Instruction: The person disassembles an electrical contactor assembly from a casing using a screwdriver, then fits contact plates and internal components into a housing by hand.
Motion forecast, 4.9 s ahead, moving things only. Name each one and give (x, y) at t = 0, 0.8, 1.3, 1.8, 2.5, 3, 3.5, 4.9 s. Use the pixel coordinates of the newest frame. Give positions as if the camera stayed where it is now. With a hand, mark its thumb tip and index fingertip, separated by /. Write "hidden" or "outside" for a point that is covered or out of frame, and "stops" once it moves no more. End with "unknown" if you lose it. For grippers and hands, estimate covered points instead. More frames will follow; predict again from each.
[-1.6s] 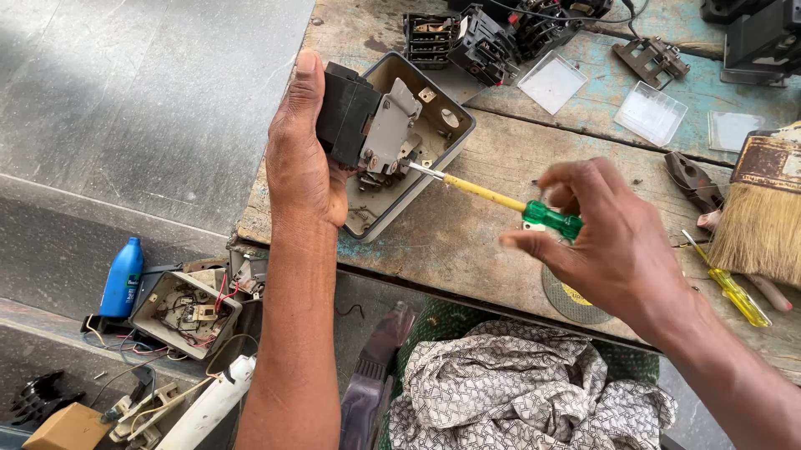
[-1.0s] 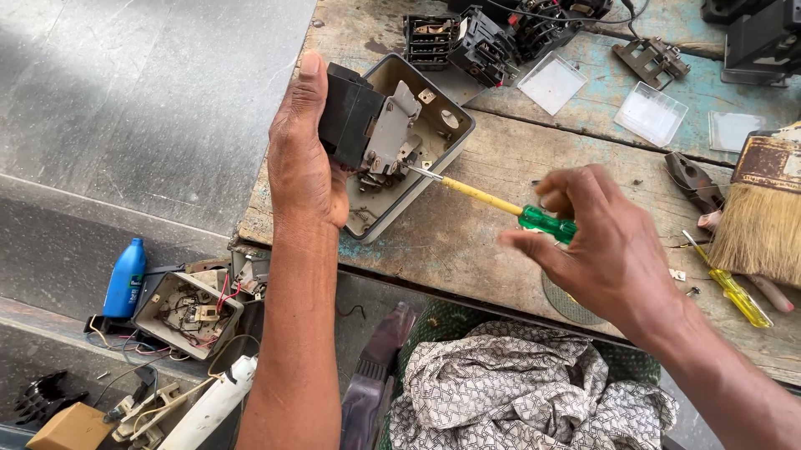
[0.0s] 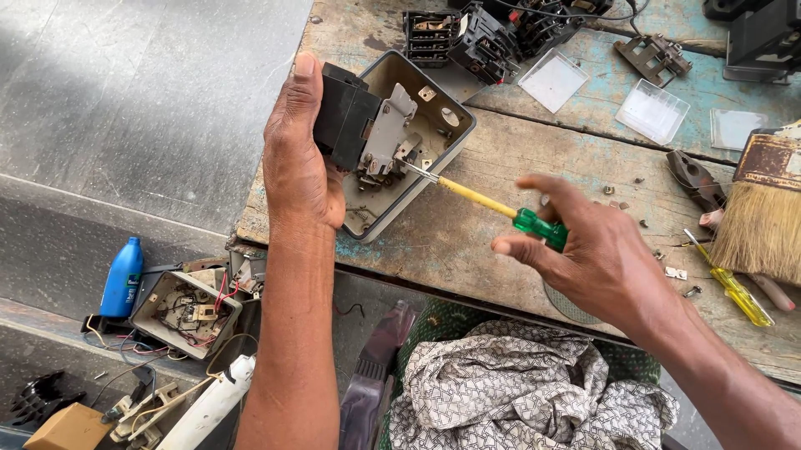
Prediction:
green-handled screwdriver with yellow shaft: (499, 207) (510, 200) (525, 204) (504, 218) (504, 214) (509, 219) (511, 216) (522, 207)
black contactor block: (344, 117) (347, 114) (350, 116) (359, 117) (361, 116) (370, 119) (370, 118) (381, 122)
grey metal mounting plate: (387, 131) (391, 126) (392, 129) (398, 130) (398, 128) (404, 129) (405, 128) (409, 135)
left hand: (302, 77)/(319, 66) (305, 77)/(329, 66) (310, 80)/(321, 62) (320, 77)/(341, 86) (326, 79)/(344, 87) (332, 82)/(344, 69) (335, 84)/(345, 70) (350, 75)/(366, 92)
right hand: (508, 250)/(527, 185) (516, 231)/(553, 191) (533, 235)/(564, 209) (522, 252)/(534, 232) (519, 252)/(542, 219) (526, 257)/(545, 226) (530, 250)/(545, 223) (539, 243)/(567, 193)

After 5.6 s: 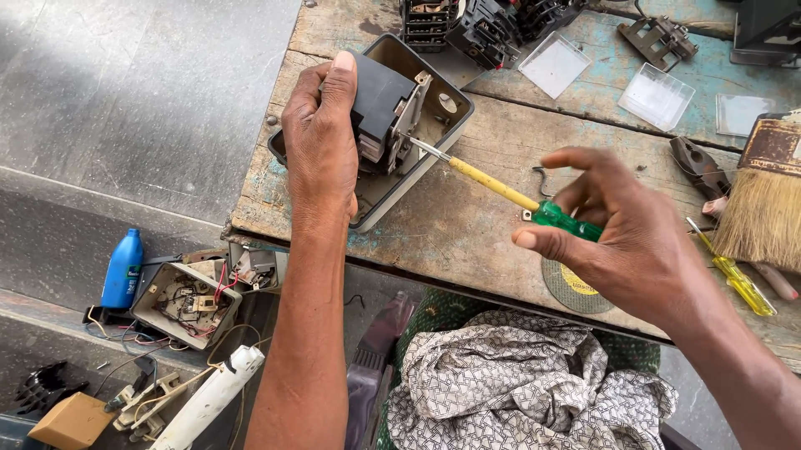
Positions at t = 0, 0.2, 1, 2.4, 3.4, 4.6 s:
green-handled screwdriver with yellow shaft: (517, 198) (521, 195) (511, 187) (513, 184) (517, 175) (521, 174)
black contactor block: (378, 106) (379, 105) (374, 100) (364, 101) stops
left hand: (340, 72)/(356, 77) (346, 65)/(357, 85) (338, 68)/(346, 91) (400, 158)/(339, 45) (407, 138)/(335, 50) (415, 138)/(329, 49)
right hand: (536, 243)/(560, 182) (540, 235)/(566, 211) (542, 219)/(536, 193) (555, 196)/(551, 184) (554, 192)/(551, 170) (545, 215)/(574, 165)

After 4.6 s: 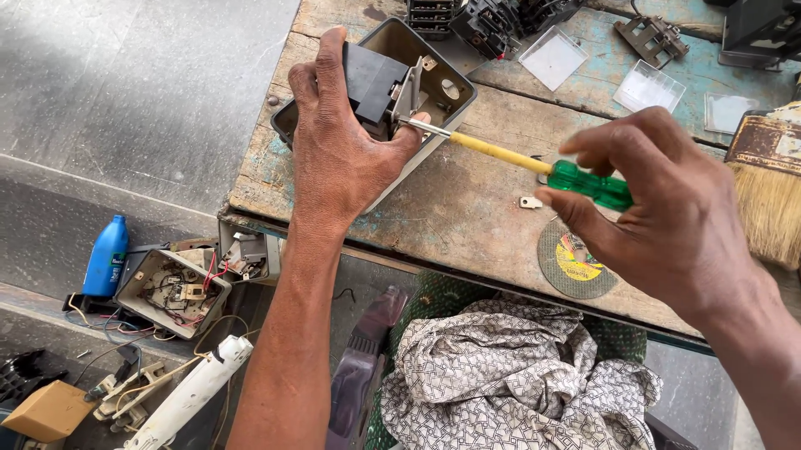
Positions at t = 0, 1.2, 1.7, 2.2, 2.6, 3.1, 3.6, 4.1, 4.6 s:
green-handled screwdriver with yellow shaft: (526, 161) (515, 159) (508, 154) (503, 157) (513, 143) (511, 148) (512, 148) (510, 154) (511, 161)
black contactor block: (369, 85) (363, 90) (357, 92) (356, 91) (355, 92) (354, 92) (351, 90) (348, 93) (354, 98)
grey metal mounting plate: (405, 98) (397, 100) (388, 101) (387, 99) (386, 98) (387, 99) (388, 101) (386, 107) (386, 127)
left hand: (419, 126)/(338, 31) (414, 121)/(357, 42) (392, 108)/(365, 50) (392, 102)/(374, 58) (388, 110)/(370, 60) (387, 111)/(374, 59) (392, 116)/(376, 62) (383, 122)/(384, 84) (393, 128)/(406, 107)
right hand: (549, 200)/(577, 154) (534, 197)/(559, 159) (528, 185)/(542, 159) (528, 185)/(534, 170) (545, 161)/(556, 120) (530, 181)/(551, 146) (535, 185)/(548, 135) (532, 191)/(549, 156) (522, 204)/(544, 126)

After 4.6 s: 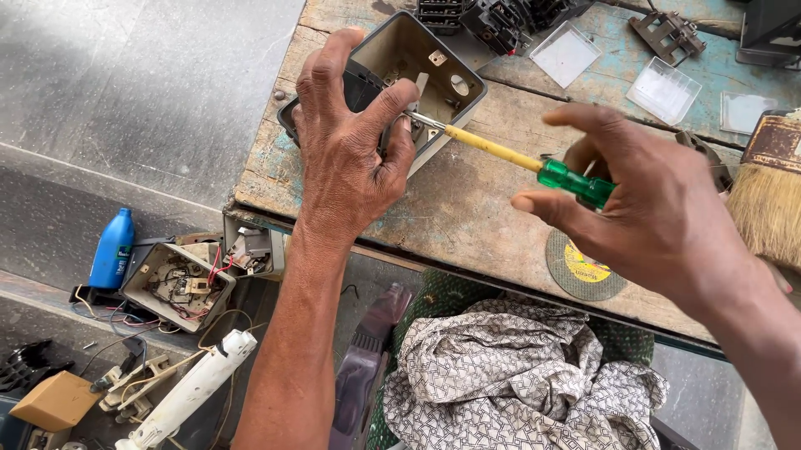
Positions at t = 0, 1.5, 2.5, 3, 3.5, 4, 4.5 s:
left hand: (398, 123)/(411, 102) (395, 129)/(402, 109) (391, 127)/(398, 116) (386, 132)/(399, 119) (388, 131)/(401, 113) (387, 139)/(404, 116) (373, 150)/(396, 83)
right hand: (529, 203)/(553, 123) (545, 189)/(551, 143) (532, 203)/(555, 120) (552, 191)/(556, 169) (530, 198)/(563, 145) (550, 192)/(549, 174) (537, 191)/(571, 151)

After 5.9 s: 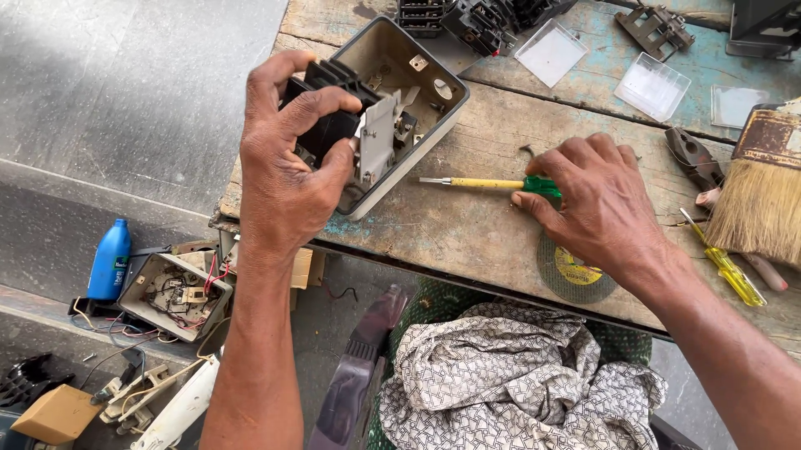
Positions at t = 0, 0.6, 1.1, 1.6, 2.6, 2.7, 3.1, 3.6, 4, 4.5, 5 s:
green-handled screwdriver with yellow shaft: (501, 184) (476, 188) stops
black contactor block: (325, 112) (317, 110) (324, 108) (318, 99) (313, 106) (312, 100) (350, 96) (344, 104) (351, 107) (353, 108) (359, 109)
grey metal mounting plate: (377, 138) (372, 126) (371, 122) (362, 103) (362, 124) (363, 124) (377, 117) (381, 108) (391, 110) (389, 107) (396, 109)
left hand: (352, 140)/(357, 114) (334, 143)/(333, 112) (361, 122)/(320, 117) (366, 120)/(310, 116) (369, 115)/(327, 72) (369, 111)/(322, 68) (383, 126)/(337, 46) (389, 131)/(326, 69) (399, 145)/(337, 71) (406, 156)/(341, 68) (415, 157)/(347, 67)
right hand: (514, 199)/(534, 177) (389, 98)/(399, 95) (389, 105)/(395, 98) (377, 73)/(386, 76) (364, 119)/(357, 71) (373, 145)/(356, 54) (380, 137)/(349, 55) (393, 103)/(385, 44) (385, 134)/(394, 128) (389, 135)/(393, 128) (390, 118)/(401, 133)

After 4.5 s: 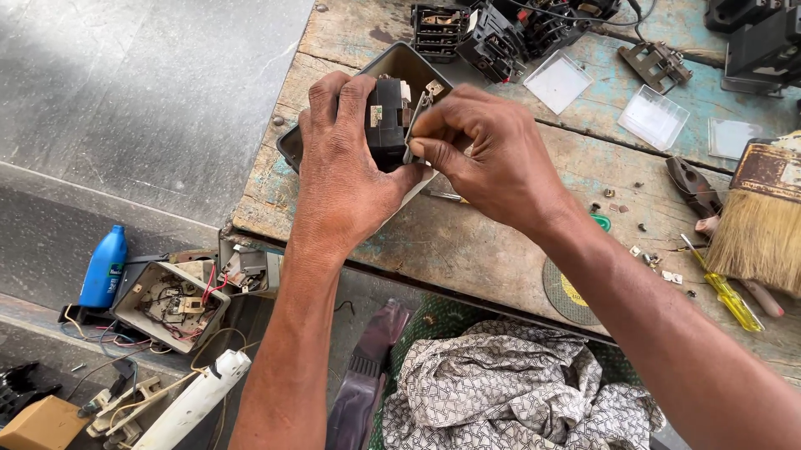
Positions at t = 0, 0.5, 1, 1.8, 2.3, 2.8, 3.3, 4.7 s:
black contactor block: (380, 120) (386, 121) (384, 118) (381, 119) (382, 117) (386, 118) (387, 118) (346, 114)
grey metal mounting plate: (417, 121) (423, 124) (422, 120) (419, 122) (421, 120) (424, 122) (427, 116) (391, 170)
left hand: (429, 170)/(372, 81) (437, 171)/(379, 80) (443, 181)/(378, 78) (436, 177)/(376, 78) (439, 181)/(380, 77) (441, 179)/(384, 76) (439, 183)/(387, 80) (353, 150)/(355, 88)
right hand: (417, 149)/(420, 142) (419, 133)/(426, 147) (424, 139)/(426, 160) (424, 141)/(422, 154) (414, 135)/(420, 157) (415, 138)/(420, 140) (419, 128)/(424, 157) (530, 85)/(526, 85)

